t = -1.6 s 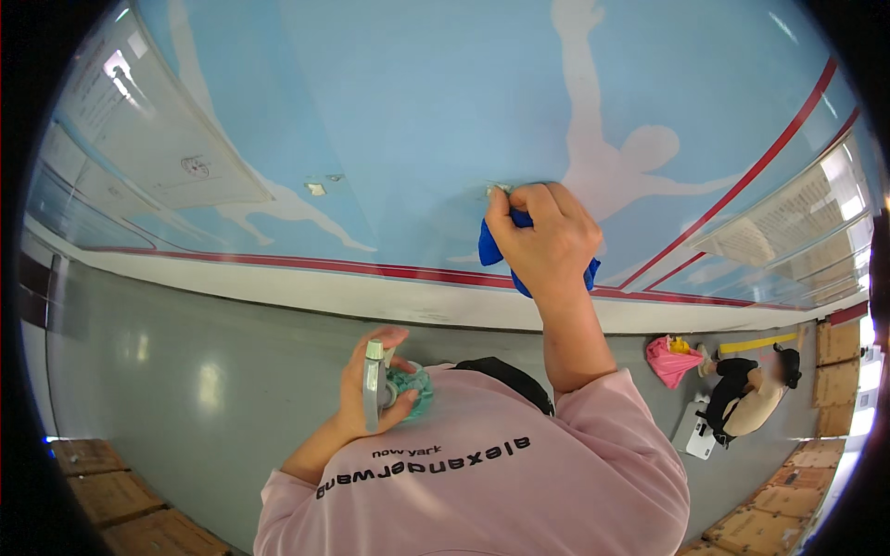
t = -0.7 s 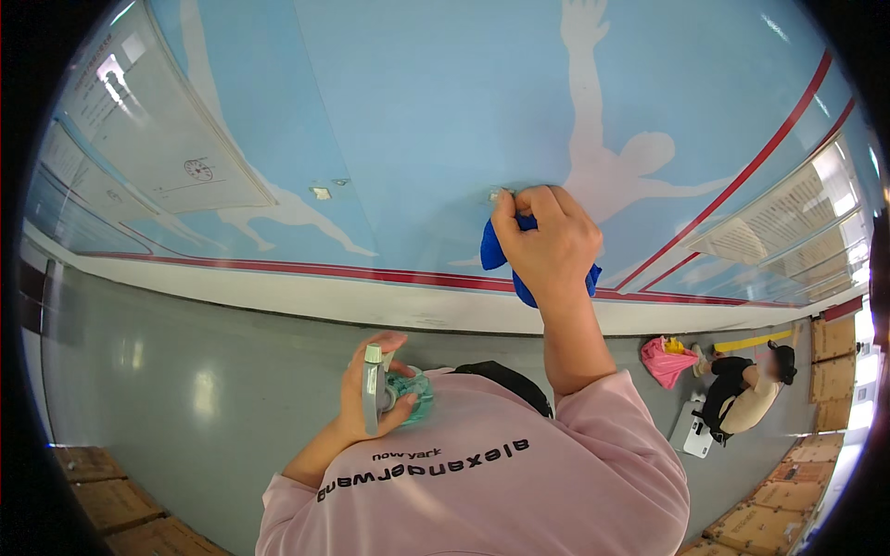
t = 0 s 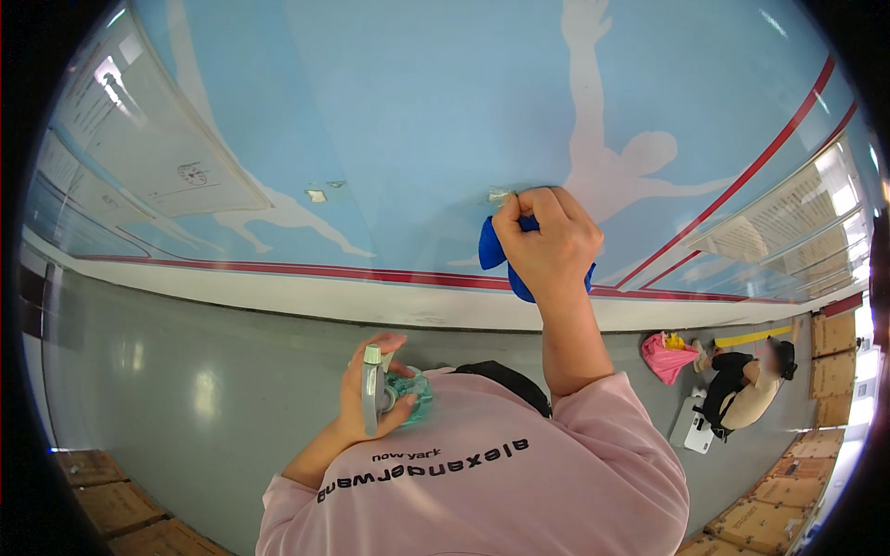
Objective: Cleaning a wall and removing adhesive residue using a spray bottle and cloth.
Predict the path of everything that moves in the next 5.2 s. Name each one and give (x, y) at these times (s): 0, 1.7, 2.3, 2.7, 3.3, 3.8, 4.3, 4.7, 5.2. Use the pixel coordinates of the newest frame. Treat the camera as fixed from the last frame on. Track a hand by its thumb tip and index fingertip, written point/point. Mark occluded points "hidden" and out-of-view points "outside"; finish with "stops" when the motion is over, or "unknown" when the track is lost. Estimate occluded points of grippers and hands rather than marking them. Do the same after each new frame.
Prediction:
blue cloth: (498, 243) (501, 246) (509, 271) (506, 279) (500, 307) (497, 247) stops
right hand: (516, 196)/(523, 213) (514, 196)/(526, 192) (519, 227)/(533, 227) (498, 235)/(511, 233) (484, 242)/(482, 234) (506, 196)/(522, 213) (502, 196)/(520, 209) stops

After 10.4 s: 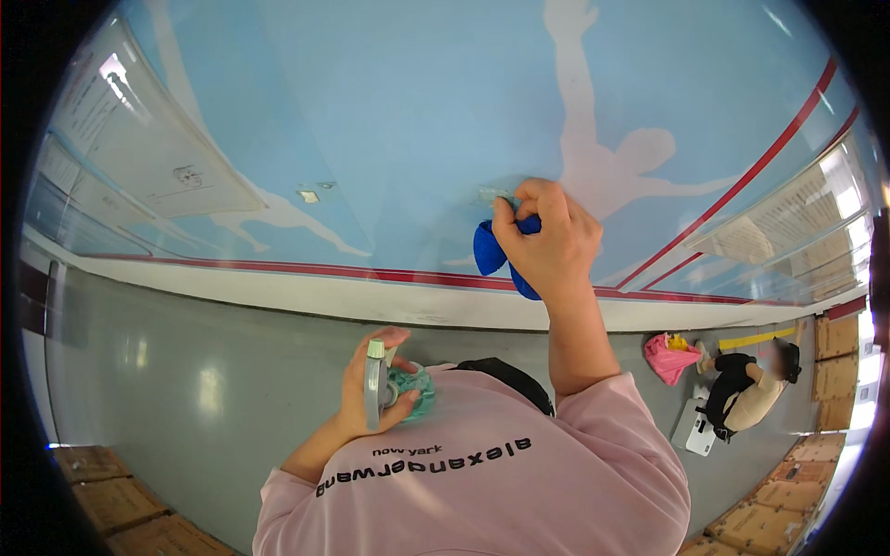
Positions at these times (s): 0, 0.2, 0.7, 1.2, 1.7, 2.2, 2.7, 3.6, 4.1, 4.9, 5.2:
blue cloth: (498, 250) (499, 250) (498, 253) (509, 259) (507, 325) (519, 274) (521, 275) (526, 269) (514, 330) (429, 309) (358, 273)
green spray bottle with gray trigger: (395, 388) (393, 389) (387, 386) (382, 387) (387, 389) (389, 394) (351, 397) (360, 384) (379, 382) (373, 382) (357, 384)
left hand: (410, 391)/(396, 338) (410, 392)/(393, 336) (404, 388)/(389, 333) (401, 389)/(382, 330) (403, 389)/(386, 333) (404, 397)/(386, 341) (370, 400)/(349, 341) (377, 389)/(364, 334) (398, 386)/(375, 328) (391, 385)/(366, 331) unknown
right hand: (508, 197)/(517, 193) (517, 196)/(523, 193) (509, 198)/(520, 202) (528, 209)/(530, 207) (472, 277)/(486, 269) (506, 196)/(524, 208) (523, 190)/(536, 208) (536, 200)/(549, 215) (505, 263)/(508, 263) (410, 246)/(429, 254) (334, 210)/(359, 211)

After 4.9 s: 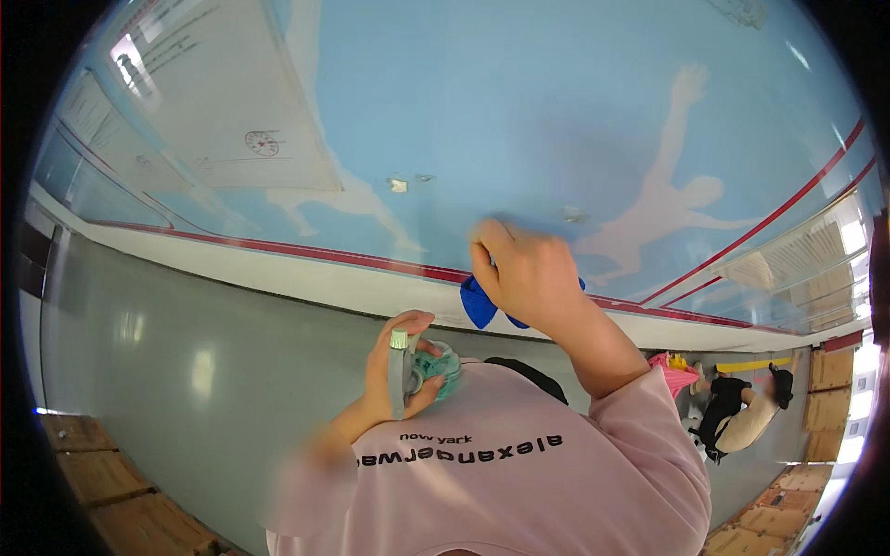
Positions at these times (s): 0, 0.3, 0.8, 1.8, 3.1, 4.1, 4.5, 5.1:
blue cloth: (487, 304) (422, 265) (429, 245) (434, 244) (430, 242) (431, 244) (442, 243) (438, 243)
green spray bottle with gray trigger: (420, 373) (404, 374) (380, 375) (381, 376) (379, 379) (379, 378) (380, 375) (385, 373)
right hand: (474, 245)/(492, 254) (404, 202)/(430, 206) (434, 186)/(442, 201) (437, 185)/(448, 200) (432, 181)/(447, 197) (431, 188)/(444, 195) (441, 185)/(457, 198) (425, 189)/(454, 198)

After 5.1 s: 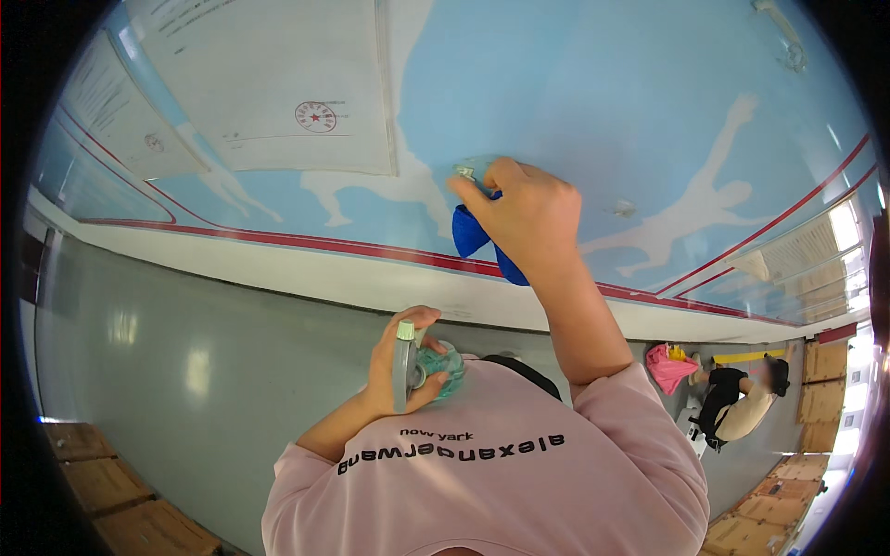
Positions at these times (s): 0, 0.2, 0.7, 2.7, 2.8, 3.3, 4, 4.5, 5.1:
blue cloth: (478, 235) (477, 234) (477, 233) (478, 234) (478, 234) (475, 233) (476, 231) (524, 338) (573, 320)
right hand: (465, 180)/(494, 190) (475, 174)/(494, 192) (473, 176)/(495, 191) (482, 175)/(495, 188) (482, 177)/(496, 188) (476, 177)/(480, 173) (480, 180)/(494, 182) (509, 294)/(517, 294) (574, 271)/(585, 279)

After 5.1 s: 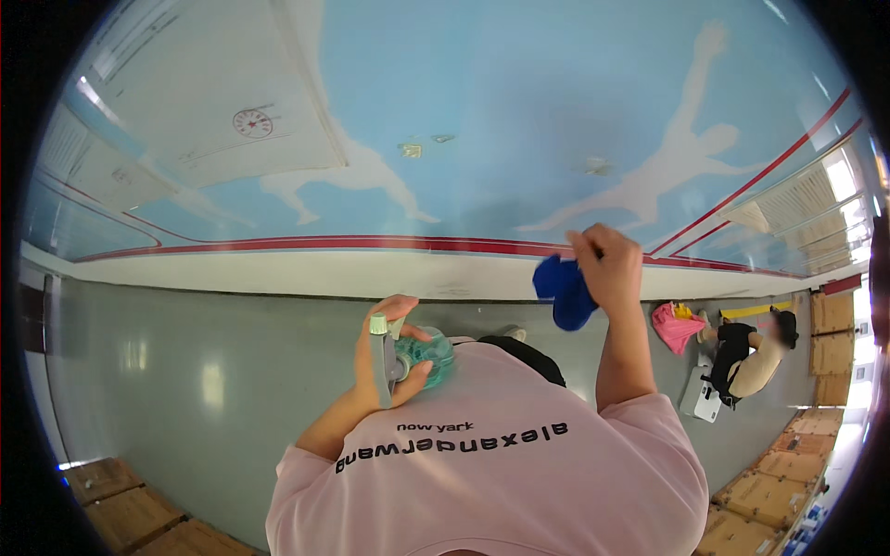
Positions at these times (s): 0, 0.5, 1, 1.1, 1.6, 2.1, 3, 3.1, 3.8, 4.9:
blue cloth: (565, 289) (572, 239) (573, 243) (571, 237) (569, 240) (571, 234) (583, 247) (581, 243) (576, 242) (657, 121)
green spray bottle with gray trigger: (406, 361) (404, 351) (409, 352) (409, 352) (409, 355) (417, 348) (436, 348) (434, 346) (429, 340) (437, 336)
left hand: (424, 363)/(403, 305) (420, 356)/(397, 295) (424, 355)/(405, 295) (422, 358)/(403, 298) (421, 359)/(403, 301) (428, 353)/(411, 296) (448, 354)/(438, 296) (448, 353)/(436, 294) (438, 345)/(420, 285) (446, 341)/(430, 277)
right hand: (561, 237)/(573, 245) (582, 180)/(589, 187) (574, 182)/(587, 194) (577, 181)/(587, 193) (586, 183)/(590, 193) (591, 183)/(598, 197) (582, 185)/(595, 196) (582, 184)/(595, 196) (571, 180)/(583, 191) (600, 109)/(677, 79)

